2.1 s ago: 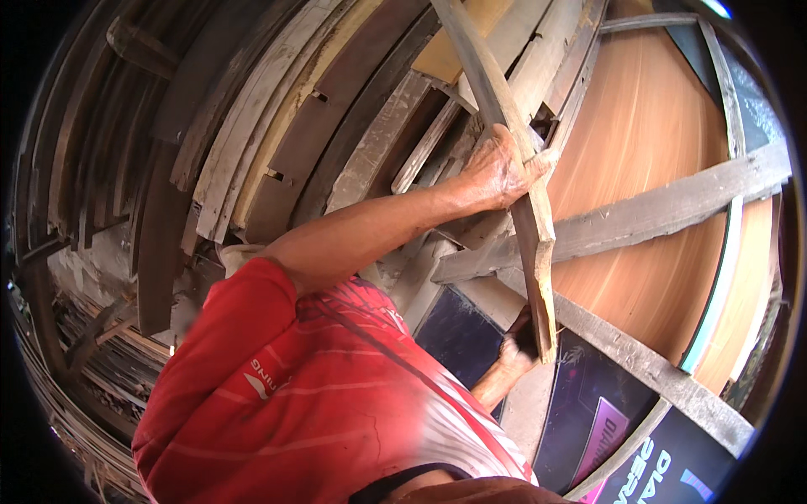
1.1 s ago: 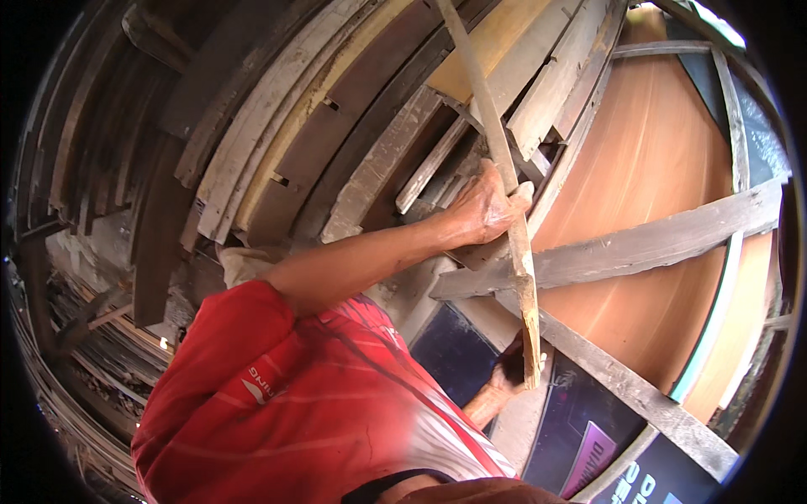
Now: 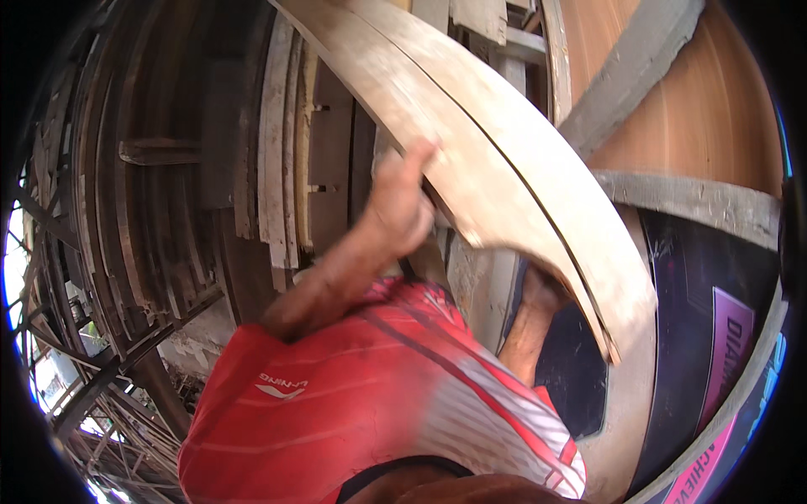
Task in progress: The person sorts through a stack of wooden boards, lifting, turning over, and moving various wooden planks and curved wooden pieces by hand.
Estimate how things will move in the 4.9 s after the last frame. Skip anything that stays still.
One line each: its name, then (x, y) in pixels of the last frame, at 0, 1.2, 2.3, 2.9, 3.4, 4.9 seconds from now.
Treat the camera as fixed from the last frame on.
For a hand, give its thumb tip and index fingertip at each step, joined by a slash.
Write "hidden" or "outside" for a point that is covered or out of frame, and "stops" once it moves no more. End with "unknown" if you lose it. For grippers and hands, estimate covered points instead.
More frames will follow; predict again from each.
wide cracked wooden plank with a notched end: (473, 139) (392, 109) outside (603, 87) (569, 132) (523, 187)
left hand: (434, 136)/(449, 129) (463, 246)/(464, 205) unknown
right hand: (554, 245)/(562, 233) (653, 257)/(652, 230) (745, 313)/(734, 136) (626, 233)/(671, 207) (593, 221)/(607, 208) (487, 253)/(510, 236)

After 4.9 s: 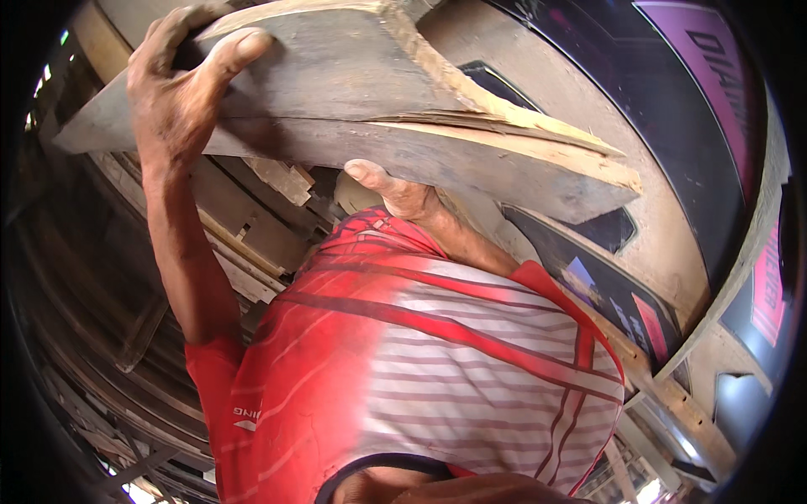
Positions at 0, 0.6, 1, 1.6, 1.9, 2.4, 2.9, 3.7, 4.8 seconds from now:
wide cracked wooden plank with a notched end: (296, 94) (304, 104) (293, 105) (259, 108) (240, 119) (225, 112) (133, 159) hidden hidden
left hand: (253, 38)/(218, 12) (267, 72)/(226, 44) (251, 86)/(214, 55) (253, 116)/(204, 81) (261, 135)/(206, 97) (260, 138)/(187, 98) (153, 149)/(95, 120) unknown
right hand: (349, 174)/(354, 137) (351, 173)/(358, 137) (350, 168)/(356, 125) (355, 157)/(353, 130) (357, 154)/(362, 123) (370, 143)/(367, 110) (363, 143)/(362, 78) (84, 195)/(90, 123) unknown

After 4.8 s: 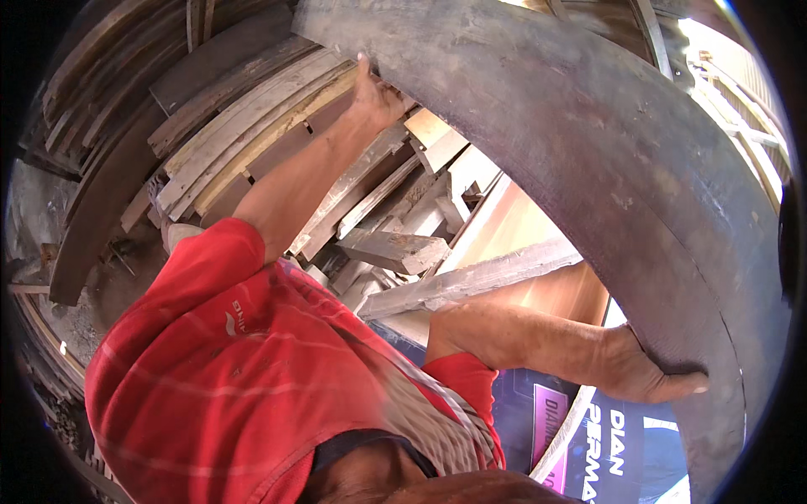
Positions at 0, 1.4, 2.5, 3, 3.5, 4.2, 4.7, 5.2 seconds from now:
wide cracked wooden plank with a notched end: (593, 151) (413, 114) (206, 126) (190, 96) (168, 70) (124, 120) (170, 54) (149, 99)
left hand: (377, 52)/(413, 75) (346, 76)/(371, 75) (197, 136)/(212, 131) (146, 214)/(151, 200) (157, 227)/(160, 208) unknown
right hand: (702, 340)/(705, 303) (725, 300)/(724, 271) (558, 29)/(580, 25) (309, 4)/outside (144, 143)/(142, 64) (157, 174)/(142, 126) (165, 199)/(159, 177) unknown

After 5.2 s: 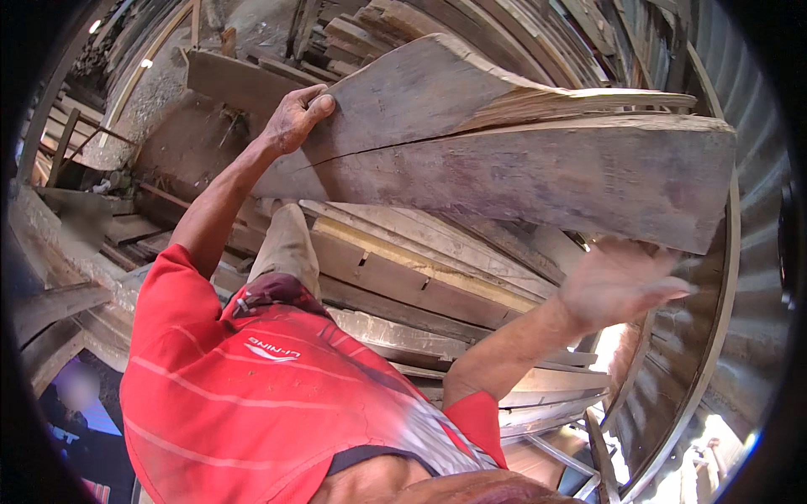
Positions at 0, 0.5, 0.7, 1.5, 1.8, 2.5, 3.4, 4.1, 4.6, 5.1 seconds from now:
wide cracked wooden plank with a notched end: (416, 145) (309, 161) (284, 189) (252, 194) (246, 190) (242, 190) hidden hidden hidden hidden
long narrow plank with worn blue paint: (412, 182) (412, 182) (412, 182) (412, 182) (412, 182) (412, 182) (412, 182) (412, 182) (412, 182) (466, 181)
left hand: (330, 98)/(328, 108) (253, 157)/(252, 151) (242, 185)/(238, 172) (223, 232)/(268, 223) (279, 226)/(283, 228) (227, 295)/(221, 298) (231, 253)/(227, 256) (251, 209)/(248, 211) (314, 166)/(318, 160) (338, 144)/(334, 151)
right hand: (680, 284)/(672, 202) (467, 164)/(508, 145) (365, 233)/(391, 192) (301, 253)/(289, 225) (286, 247)/(280, 225) (324, 271)/(329, 257) (355, 304)/(361, 303) (343, 333)/(340, 335) (335, 324)/(333, 334) (296, 326)/(285, 336)

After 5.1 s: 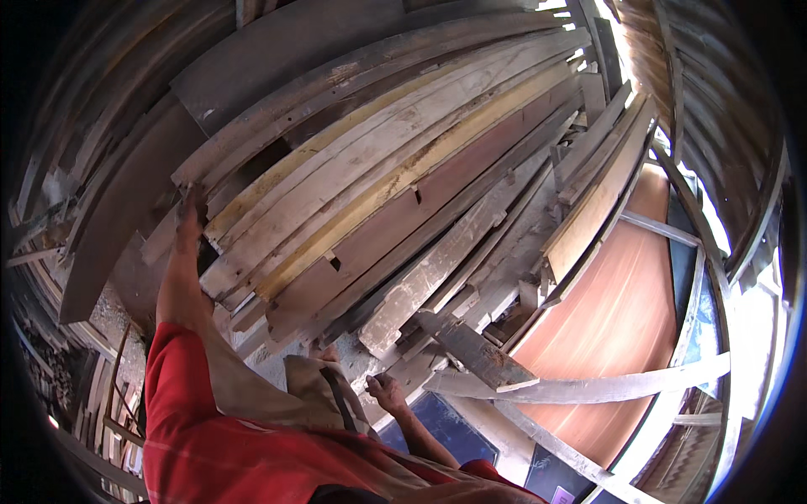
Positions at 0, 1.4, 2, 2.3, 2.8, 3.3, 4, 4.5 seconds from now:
long narrow plank with worn blue paint: (347, 76) (314, 174) (301, 150) (293, 149) (286, 153) (258, 140) (299, 204) (397, 241)
left hand: (190, 185)/(198, 188) (163, 379)/(167, 361) (135, 342)/(148, 333) (137, 317)/(146, 310) (130, 340)/(127, 308) (89, 326)/(92, 310) (118, 343)/(122, 327) (298, 345)/(269, 326)
right hand: (367, 376)/(368, 384) (442, 88)/(417, 90) (406, 93)/(389, 87) (391, 90)/(376, 87) (414, 86)/(385, 76) (326, 102)/(310, 93) (426, 138)/(415, 132) (472, 192)/(468, 206)

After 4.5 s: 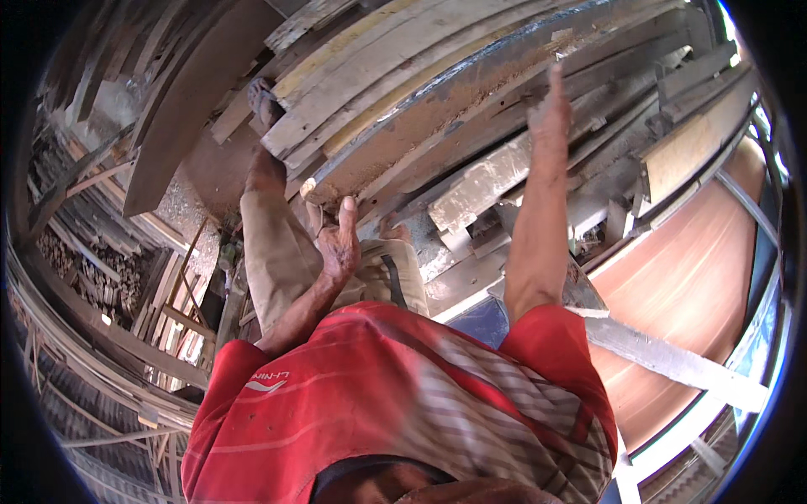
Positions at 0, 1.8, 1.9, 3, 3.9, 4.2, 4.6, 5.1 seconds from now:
long narrow plank with worn blue paint: (473, 101) (484, 104) (479, 104) (488, 144) (455, 106) (450, 128) (468, 169) (457, 168)
left hand: (346, 203)/(319, 182) (382, 202)/(374, 155) (380, 200)/(371, 153) (396, 234)/(392, 195) (346, 198)/(339, 187) (327, 249)/(318, 229) (335, 297)/(325, 271) (336, 287)/(326, 262)
right hand: (561, 66)/(558, 89) (512, 85)/(526, 98) (512, 82)/(526, 98) (530, 96)/(520, 86) (522, 77)/(502, 76) (545, 70)/(502, 54) (563, 90)/(527, 72) (557, 88)/(519, 75)

